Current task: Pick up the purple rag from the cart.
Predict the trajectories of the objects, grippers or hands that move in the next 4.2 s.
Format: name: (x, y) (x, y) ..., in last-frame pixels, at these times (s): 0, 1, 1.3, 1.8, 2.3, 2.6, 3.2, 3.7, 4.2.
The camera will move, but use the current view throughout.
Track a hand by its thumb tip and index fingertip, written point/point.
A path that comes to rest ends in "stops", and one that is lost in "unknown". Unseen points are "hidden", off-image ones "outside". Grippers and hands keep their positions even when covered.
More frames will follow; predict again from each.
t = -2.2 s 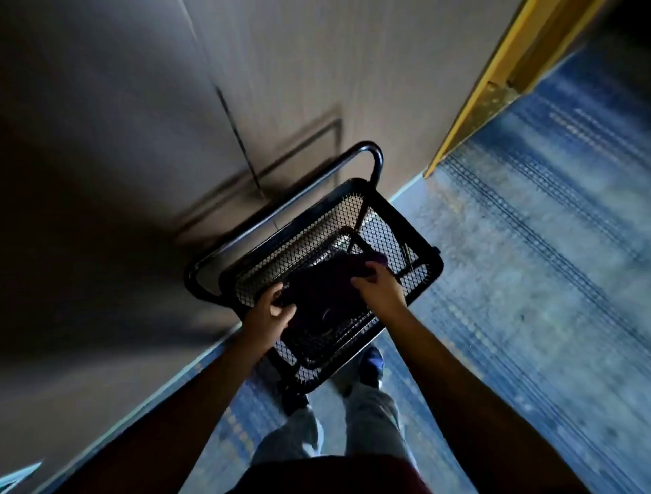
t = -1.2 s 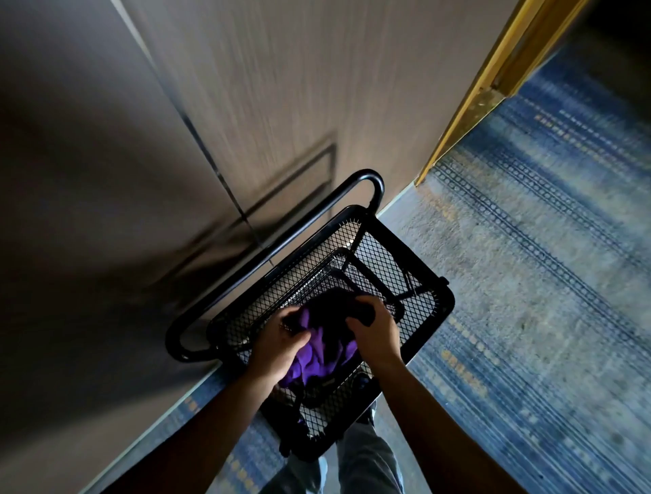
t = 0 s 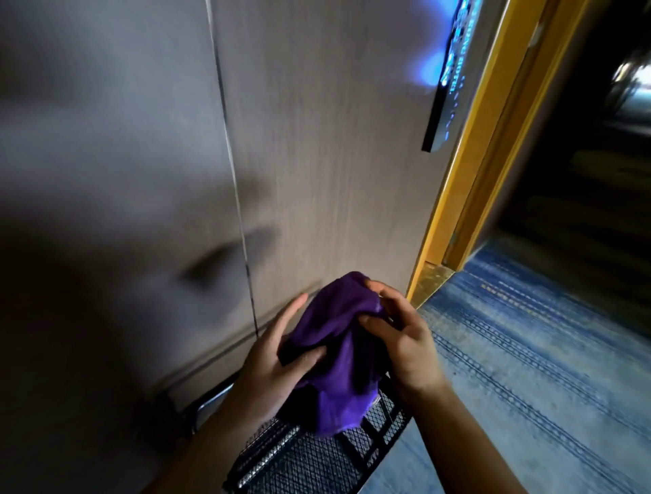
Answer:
purple rag: (339, 351) outside hidden hidden hidden hidden hidden hidden hidden
left hand: (327, 349)/(311, 294) outside unknown
right hand: (358, 323)/(364, 289) outside unknown

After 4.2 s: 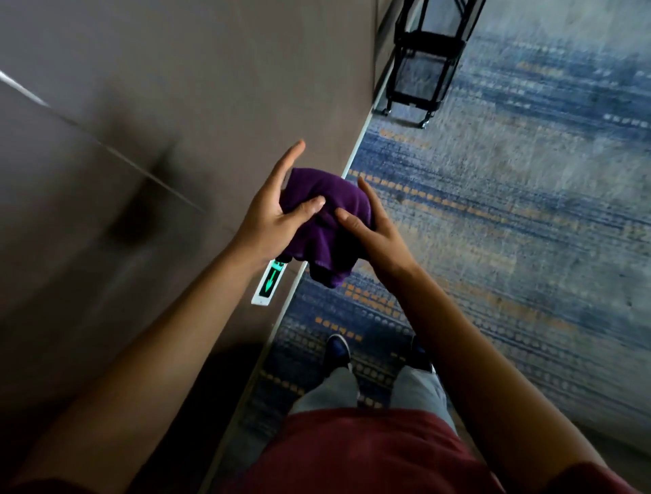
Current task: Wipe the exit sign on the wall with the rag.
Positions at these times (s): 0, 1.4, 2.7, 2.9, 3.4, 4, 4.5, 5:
purple rag: (325, 222) (305, 271) (294, 271) (292, 266) (293, 267) (308, 250) (311, 221) (296, 225)
left hand: (321, 201)/(301, 146) (302, 269)/(292, 242) (287, 267)/(277, 248) (285, 261)/(276, 239) (292, 256)/(279, 237) (294, 237)/(287, 220) (284, 225)/(278, 206) (274, 231)/(274, 208)
right hand: (333, 218)/(355, 185) (310, 262)/(312, 245) (292, 260)/(298, 242) (295, 257)/(300, 233) (293, 267)/(297, 245) (304, 244)/(310, 228) (310, 211)/(319, 196) (298, 217)/(301, 207)

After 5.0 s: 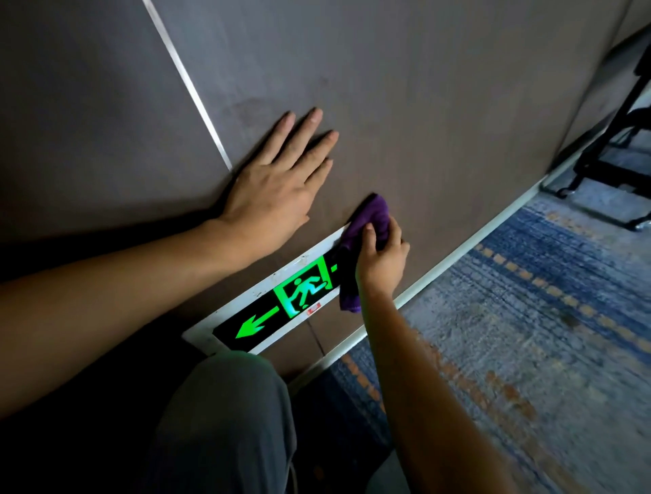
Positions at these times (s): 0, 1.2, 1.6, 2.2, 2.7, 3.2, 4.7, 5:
purple rag: (361, 244) (367, 248) (362, 261) (355, 263) (351, 261) (372, 258) (370, 251) (401, 274)
left hand: (309, 208)/(331, 147) (299, 228)/(319, 183) (298, 233)/(336, 182) (299, 231)/(339, 178) (297, 227)/(336, 177) (308, 223)/(339, 178) (326, 209)/(365, 162) (332, 200)/(363, 164)
right hand: (371, 226)/(387, 217) (372, 224)/(396, 208) (365, 237)/(387, 218) (357, 242)/(373, 218) (358, 236)/(376, 220) (378, 230)/(395, 215) (377, 228)/(391, 214) (413, 254)/(426, 251)

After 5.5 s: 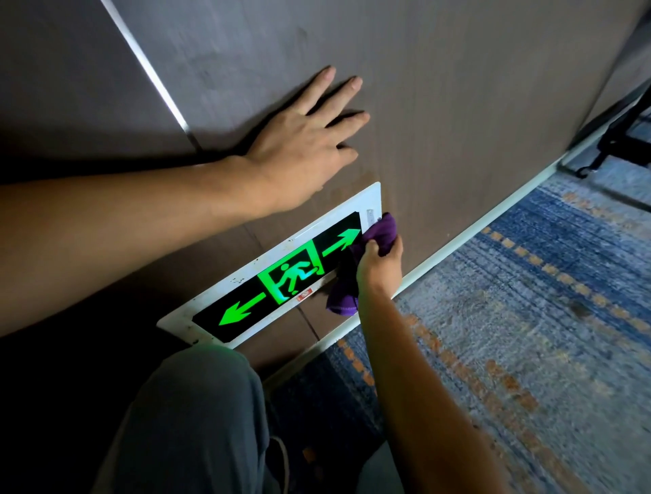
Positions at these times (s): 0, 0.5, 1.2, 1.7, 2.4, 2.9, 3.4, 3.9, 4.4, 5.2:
purple rag: (362, 260) (376, 245) (355, 220) (367, 245) (360, 268) (346, 234) (306, 268) (277, 293) (255, 309) (244, 312)
left hand: (324, 178)/(350, 142) (316, 169)/(356, 135) (309, 188)/(327, 162) (314, 196)/(328, 169) (324, 202)/(331, 168) (306, 205)/(319, 172) (198, 251)/(223, 203) (160, 258)/(158, 214) (152, 245)/(150, 218) (126, 257)/(108, 206)
right hand: (376, 244)/(396, 235) (398, 214)/(400, 211) (371, 198)/(380, 190) (377, 221)/(392, 201) (382, 241)/(390, 229) (360, 214)/(378, 193) (313, 242)/(330, 218) (290, 266)/(314, 242) (265, 279)/(284, 253) (251, 289)/(270, 256)

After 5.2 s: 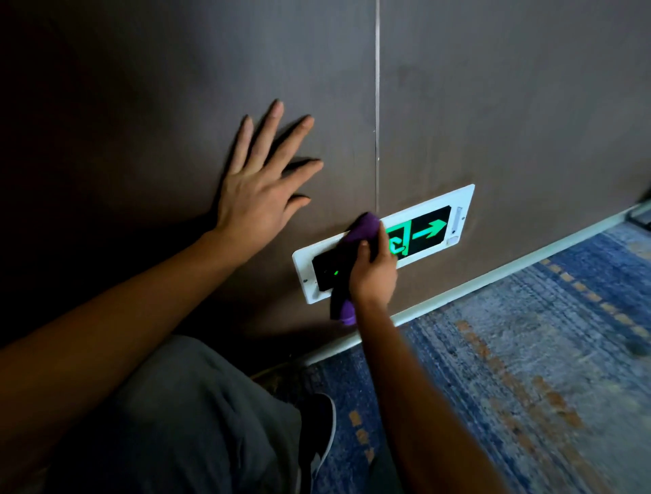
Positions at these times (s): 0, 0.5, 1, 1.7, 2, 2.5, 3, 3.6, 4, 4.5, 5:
purple rag: (353, 263) (355, 263) (333, 252) (337, 251) (312, 271) (324, 258) (314, 299) (312, 292) (325, 309) (316, 270) (314, 273)
left hand: (304, 193)/(313, 154) (297, 195)/(302, 154) (299, 195)/(304, 155) (295, 197)/(300, 162) (293, 198)/(298, 166) (292, 197)/(298, 166) (296, 199)/(298, 171) (295, 196)/(299, 174) (296, 209)/(306, 179) stops
right hand: (364, 244)/(381, 224) (373, 242)/(389, 228) (329, 244)/(346, 233) (330, 244)/(347, 233) (297, 269)/(312, 252) (308, 253)/(324, 239) (298, 292)/(309, 284) (297, 286)/(306, 278) (308, 302)/(315, 294) (305, 266)/(318, 248) (306, 269)/(322, 253)

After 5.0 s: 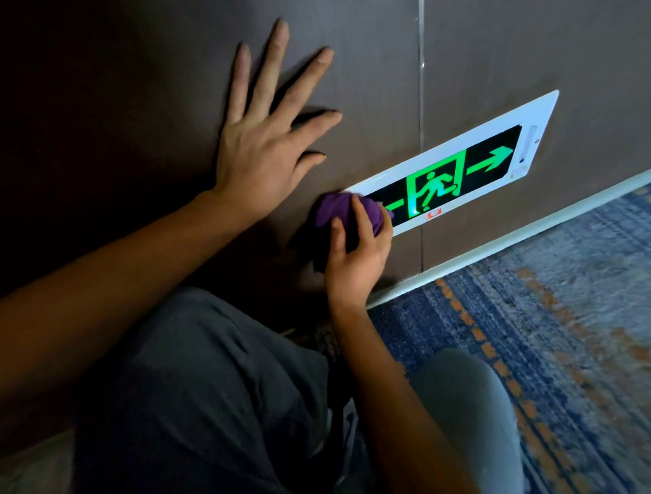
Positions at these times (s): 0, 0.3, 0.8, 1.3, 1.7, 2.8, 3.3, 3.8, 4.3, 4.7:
purple rag: (346, 224) (338, 248) (335, 238) (350, 264) (363, 268) (345, 268) (361, 253) (395, 247) (433, 222) (388, 238)
left hand: (316, 151)/(329, 106) (317, 139)/(327, 104) (318, 138)/(328, 105) (318, 145)/(332, 115) (333, 141)/(344, 103) (350, 134)/(372, 89) (388, 130)/(404, 76) (384, 138)/(403, 87) (402, 114)/(420, 65) (414, 115)/(439, 68)
right hand: (336, 221)/(354, 200) (328, 244)/(346, 226) (326, 240)/(348, 221) (343, 263)/(366, 239) (370, 252)/(392, 247) (346, 251)/(367, 254) (366, 237)/(399, 229) (399, 226)/(420, 231) (452, 200)/(464, 198) (393, 228)/(416, 218)

